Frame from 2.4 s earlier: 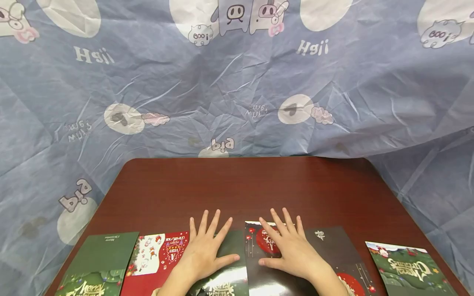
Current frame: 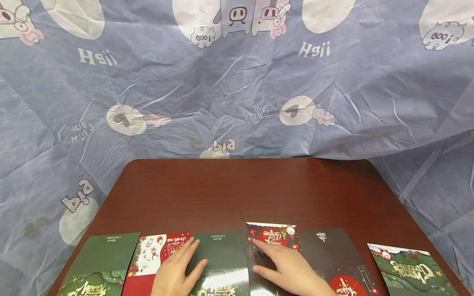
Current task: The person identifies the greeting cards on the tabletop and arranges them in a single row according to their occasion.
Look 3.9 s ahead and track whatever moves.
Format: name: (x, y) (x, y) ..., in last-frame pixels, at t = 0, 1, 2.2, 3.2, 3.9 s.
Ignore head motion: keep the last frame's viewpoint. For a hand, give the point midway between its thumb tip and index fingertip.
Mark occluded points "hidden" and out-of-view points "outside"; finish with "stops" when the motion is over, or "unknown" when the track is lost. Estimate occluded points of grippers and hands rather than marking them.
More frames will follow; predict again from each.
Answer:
green Merry Christmas card: (219, 270) (219, 270) (219, 270) (217, 265) (210, 258)
left hand: (208, 252) (199, 257) (200, 261) (194, 257) (186, 252)
right hand: (258, 254) (255, 261) (252, 262) (250, 259) (244, 253)

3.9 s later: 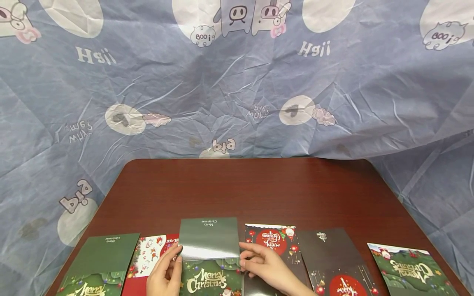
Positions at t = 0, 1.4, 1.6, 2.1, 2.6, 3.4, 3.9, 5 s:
green Merry Christmas card: (210, 259) (189, 247) (186, 243) (185, 237) (186, 232) (187, 227) (187, 223) (180, 217)
left hand: (186, 253) (163, 244) (161, 241) (161, 234) (164, 227) (167, 223) (164, 218) (161, 215)
right hand: (245, 254) (227, 244) (225, 240) (220, 233) (219, 226) (217, 220) (215, 216) (211, 210)

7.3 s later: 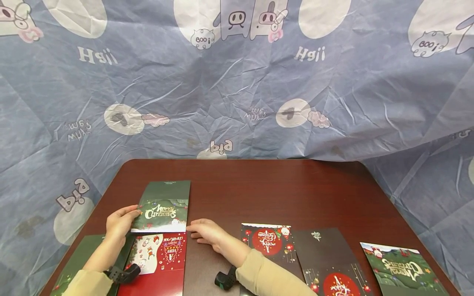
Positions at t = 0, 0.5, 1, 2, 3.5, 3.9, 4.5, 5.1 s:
green Merry Christmas card: (163, 205) (160, 202) (157, 199) (148, 194) (137, 193) (133, 191) stops
left hand: (143, 209) (140, 207) (137, 204) (127, 202) (117, 197) (113, 196) (110, 195) (110, 194)
right hand: (193, 228) (192, 235) (193, 244) (195, 264) (192, 279) stops

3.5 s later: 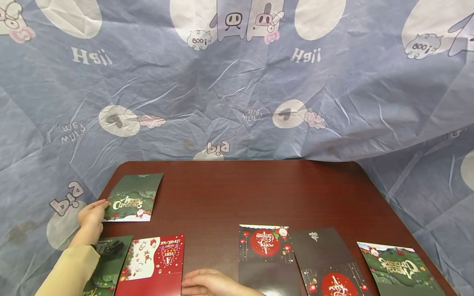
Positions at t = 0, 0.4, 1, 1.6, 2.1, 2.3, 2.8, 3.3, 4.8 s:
left hand: (113, 200) (108, 199) (105, 197) (105, 197) (105, 197) (107, 198) (116, 203) (129, 217) (142, 240)

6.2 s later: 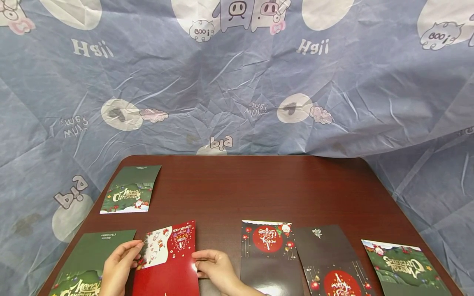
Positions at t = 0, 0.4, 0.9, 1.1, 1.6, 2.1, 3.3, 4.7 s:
red Christmas card: (167, 262) (169, 257) (171, 252) (171, 248) (170, 241) (170, 235) (177, 222) (179, 206)
left hand: (147, 242) (147, 244) (149, 245) (150, 241) (148, 233) (148, 226) (154, 218) (155, 207)
right hand: (199, 260) (201, 256) (201, 251) (202, 248) (202, 237) (203, 231) (202, 226) (200, 219)

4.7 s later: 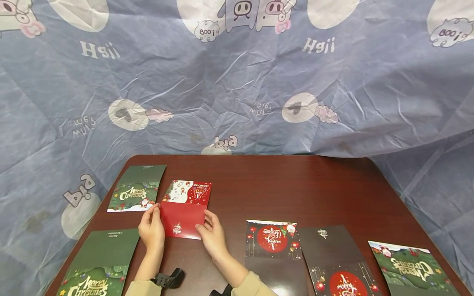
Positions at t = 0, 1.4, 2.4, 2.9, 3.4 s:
red Christmas card: (184, 206) (184, 194) (186, 187) stops
left hand: (161, 206) (163, 196) (167, 188) (173, 184) (174, 188)
right hand: (205, 218) (199, 210) (199, 202) (199, 199) (202, 200)

